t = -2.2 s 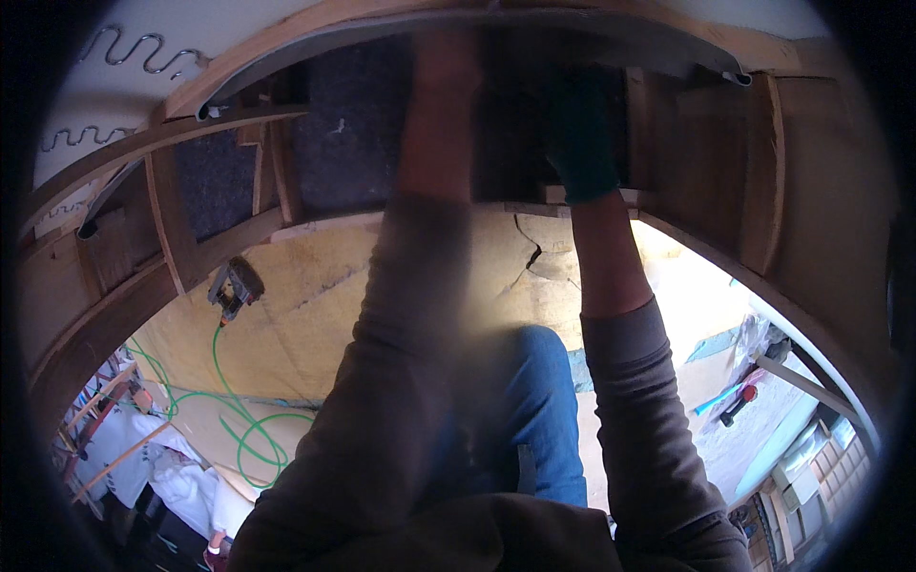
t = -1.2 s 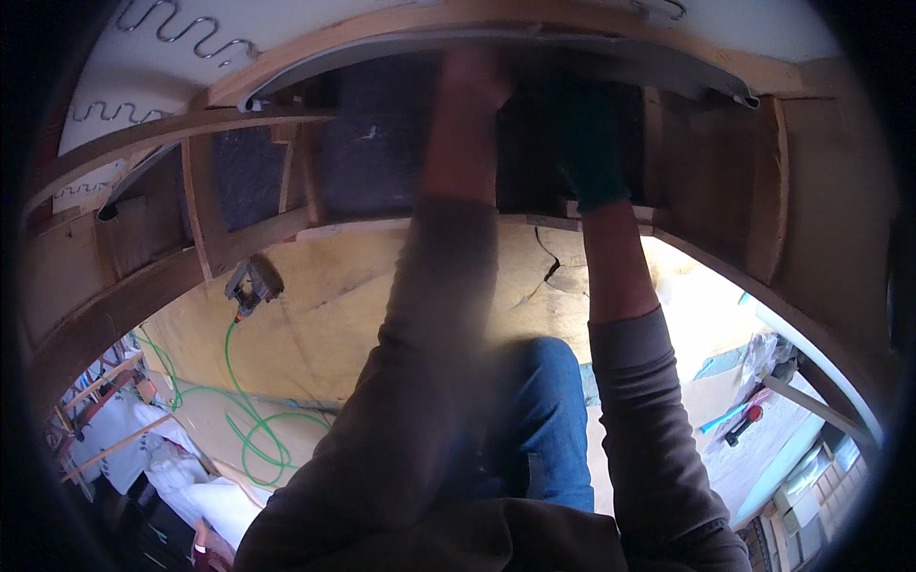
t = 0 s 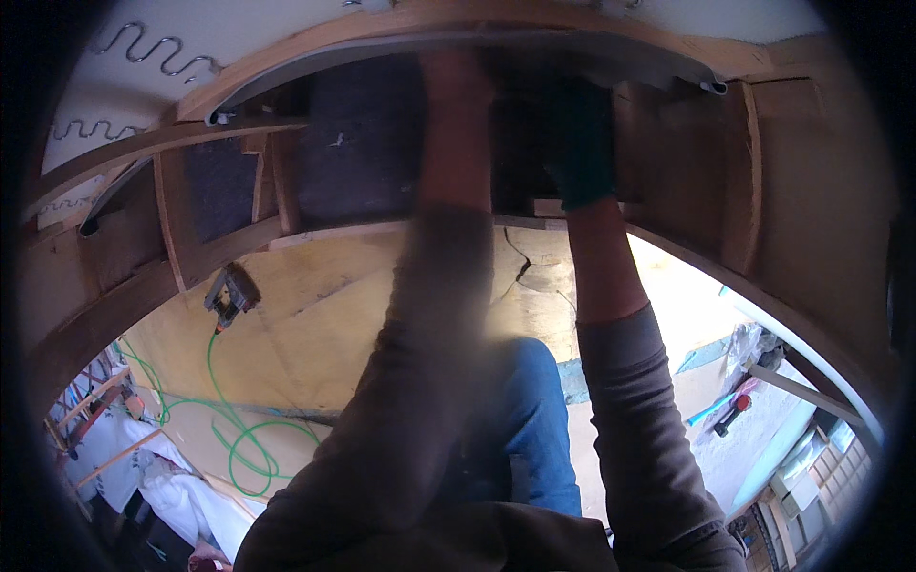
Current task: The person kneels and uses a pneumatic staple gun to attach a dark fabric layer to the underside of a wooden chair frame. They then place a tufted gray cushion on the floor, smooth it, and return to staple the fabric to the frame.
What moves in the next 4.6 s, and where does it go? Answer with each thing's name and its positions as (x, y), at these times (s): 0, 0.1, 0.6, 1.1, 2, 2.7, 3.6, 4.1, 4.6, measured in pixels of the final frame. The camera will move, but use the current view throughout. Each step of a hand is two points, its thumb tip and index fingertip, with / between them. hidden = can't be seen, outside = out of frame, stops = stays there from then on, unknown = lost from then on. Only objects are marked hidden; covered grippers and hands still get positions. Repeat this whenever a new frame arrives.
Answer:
gray upholstery fabric flap: (501, 43) (502, 43) (488, 40) (480, 38) (479, 38) (471, 45) (485, 38) stops
left hand: (484, 37)/(463, 4) (481, 32)/(456, 0) (440, 9)/outside (441, 21)/outside (480, 35)/(470, 18) (475, 69)/(468, 53) (396, 22)/outside (505, 36)/(478, 13) (512, 16)/outside
right hand: (543, 115)/(529, 90) (544, 115)/(529, 93) (535, 103)/(534, 92) (533, 81)/(533, 73) (511, 51)/(517, 36) (510, 54)/(515, 36) (524, 73)/(530, 57) (540, 100)/(545, 82) (549, 181)/(559, 181)

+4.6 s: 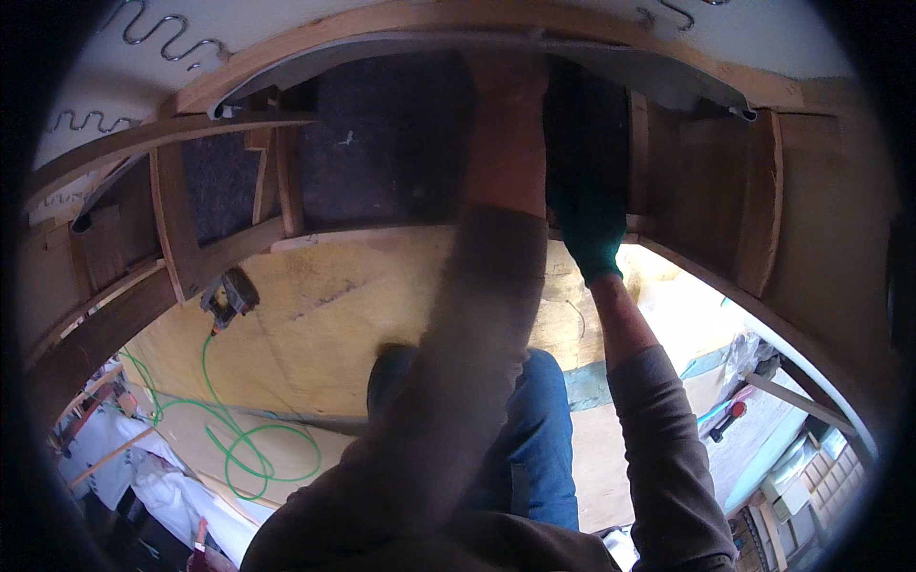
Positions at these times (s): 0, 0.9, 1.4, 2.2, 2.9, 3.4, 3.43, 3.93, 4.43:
gray upholstery fabric flap: (508, 44) (494, 34) (488, 36) (497, 35) (498, 34) (499, 39) (499, 39) (504, 42) (504, 45)
left hand: (538, 20)/outside (534, 25)/outside (521, 24)/outside (538, 26)/outside (511, 16)/outside (513, 25)/(494, 1) (513, 26)/(494, 2) (524, 39)/(500, 9) (531, 46)/(502, 13)

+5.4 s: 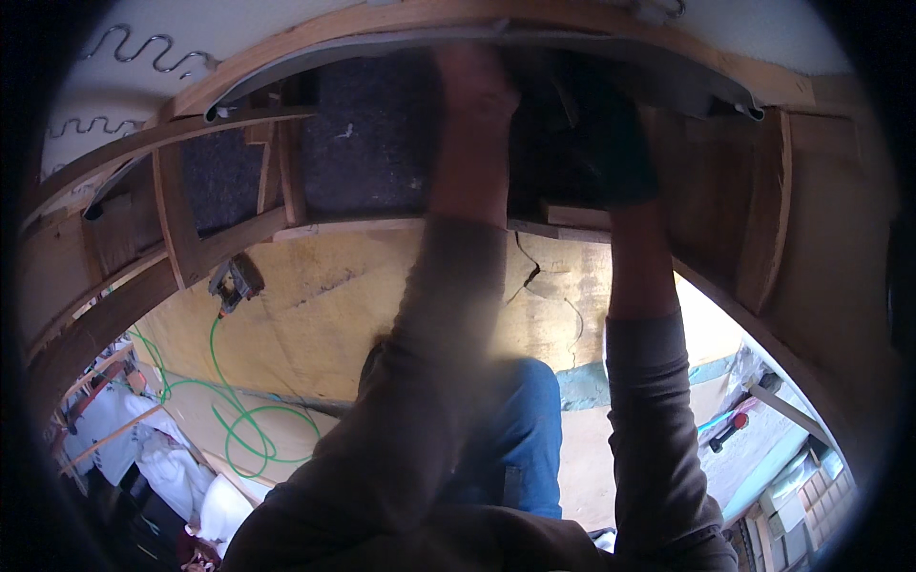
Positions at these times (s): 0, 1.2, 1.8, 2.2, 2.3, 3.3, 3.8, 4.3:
left hand: (455, 17)/outside (489, 8)/outside (515, 32)/(502, 16) (501, 51)/(496, 32) (508, 45)/(501, 27) (517, 51)/(513, 32) (525, 48)/(500, 24) (511, 40)/(490, 15)
right hand: (573, 96)/(573, 64) (587, 105)/(582, 77) (606, 111)/(602, 83) (583, 115)/(583, 91) (576, 114)/(576, 91) (574, 129)/(566, 119) (572, 121)/(573, 111) (571, 108)/(581, 86)

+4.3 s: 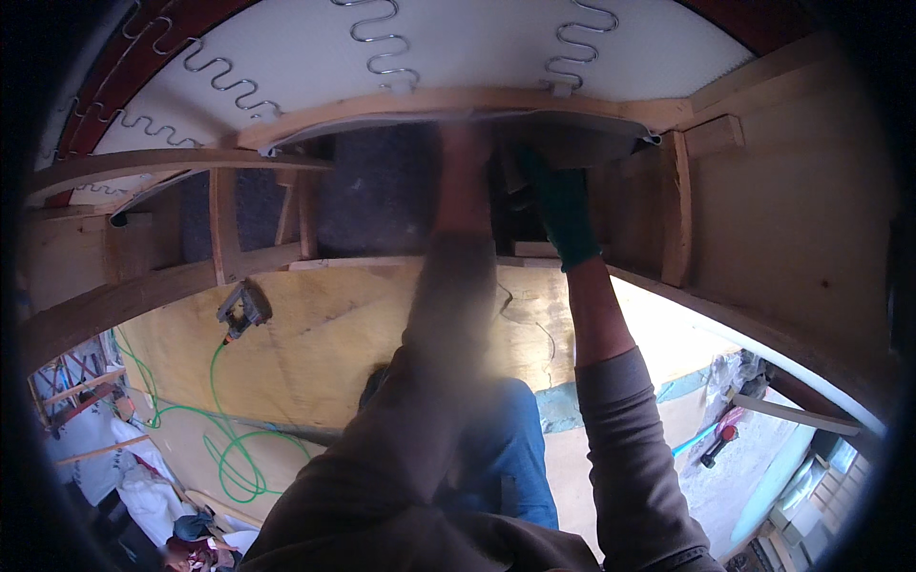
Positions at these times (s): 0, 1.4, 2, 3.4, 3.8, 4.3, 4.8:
pneumatic staple gun with green hose: (243, 309) (243, 309) (264, 309) (540, 346) stops
gray upholstery fabric flap: (482, 120) (428, 99) (428, 99) (479, 103) (493, 106) (480, 105) (473, 102)
left hand: (484, 111)/(469, 90) (375, 270)/(377, 262) (269, 336)/(260, 326) (492, 146)/(496, 129) (492, 155)/(495, 143) (474, 108)/(466, 89) (468, 108)/(458, 95)
right hand: (529, 162)/(538, 144) (554, 164)/(547, 147) (394, 363)/(389, 352) (525, 198)/(528, 184) (523, 147)/(518, 131) (518, 156)/(510, 136) (511, 157)/(502, 136)

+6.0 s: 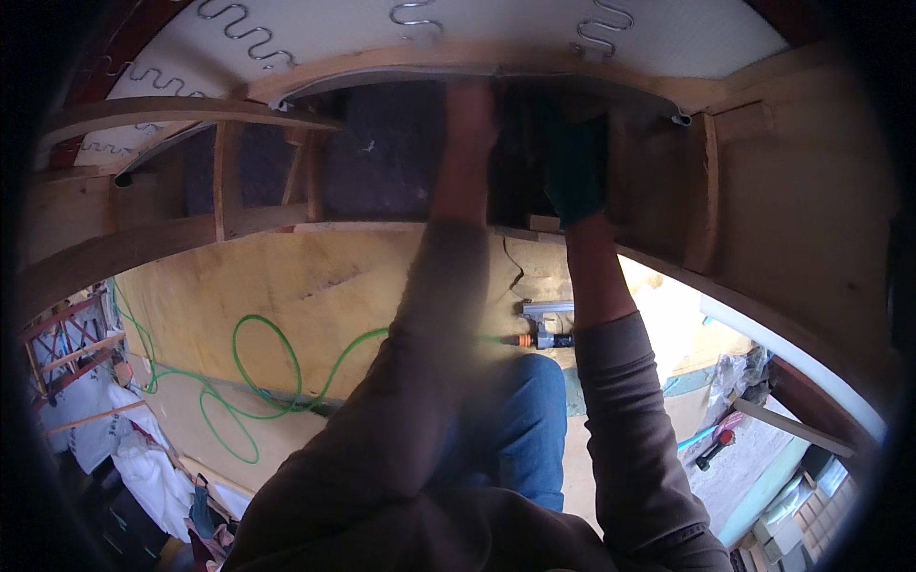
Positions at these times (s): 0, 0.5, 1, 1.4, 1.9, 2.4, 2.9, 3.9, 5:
pneumatic staple gun with green hose: (548, 325) (548, 325) (548, 325) (548, 325) (548, 325) (568, 329) (564, 269) (548, 214) (515, 303)
gray upholstery fabric flap: (498, 76) (497, 78) (514, 75) (507, 78) (533, 65) (526, 63) (531, 55) (532, 62) (475, 92)
left hand: (495, 73)/(487, 57) (502, 106)/(497, 81) (500, 84)/(524, 55) (517, 79)/(524, 59) (523, 56)/(527, 50) (520, 60)/(530, 51) (516, 57)/(522, 47) (527, 58)/(513, 47) (474, 100)/(452, 81)
right hand: (539, 136)/(532, 102) (541, 126)/(540, 102) (542, 119)/(529, 90) (547, 148)/(546, 109) (564, 344)/(559, 350) (565, 327)/(561, 324) (550, 262)/(536, 246) (496, 201)/(508, 182) (519, 160)/(524, 139)

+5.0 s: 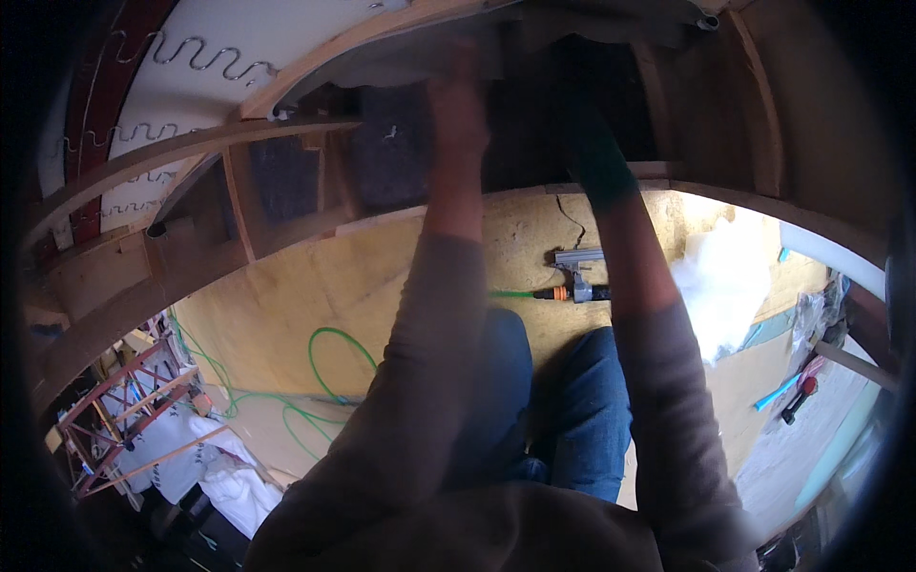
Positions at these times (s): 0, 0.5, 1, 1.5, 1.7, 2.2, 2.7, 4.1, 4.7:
gray upholstery fabric flap: (479, 47) (485, 48) (487, 36) (499, 29) (504, 28) (502, 23) (498, 24) (466, 51) (453, 44)
left hand: (483, 57)/(455, 45) (468, 82)/(465, 75) (468, 42)/(471, 30) (470, 41)/(494, 50) (456, 16)/(482, 13) (455, 12)/(475, 5) (444, 10)/outside (475, 100)/(476, 89) (432, 100)/(424, 54)
right hand: (550, 108)/(549, 85) (499, 46)/(502, 26) (504, 38)/(505, 17) (561, 97)/(560, 79) (603, 156)/(604, 137) (606, 154)/(612, 146) (609, 158)/(615, 153) (470, 73)/(467, 66) (465, 84)/(447, 55)

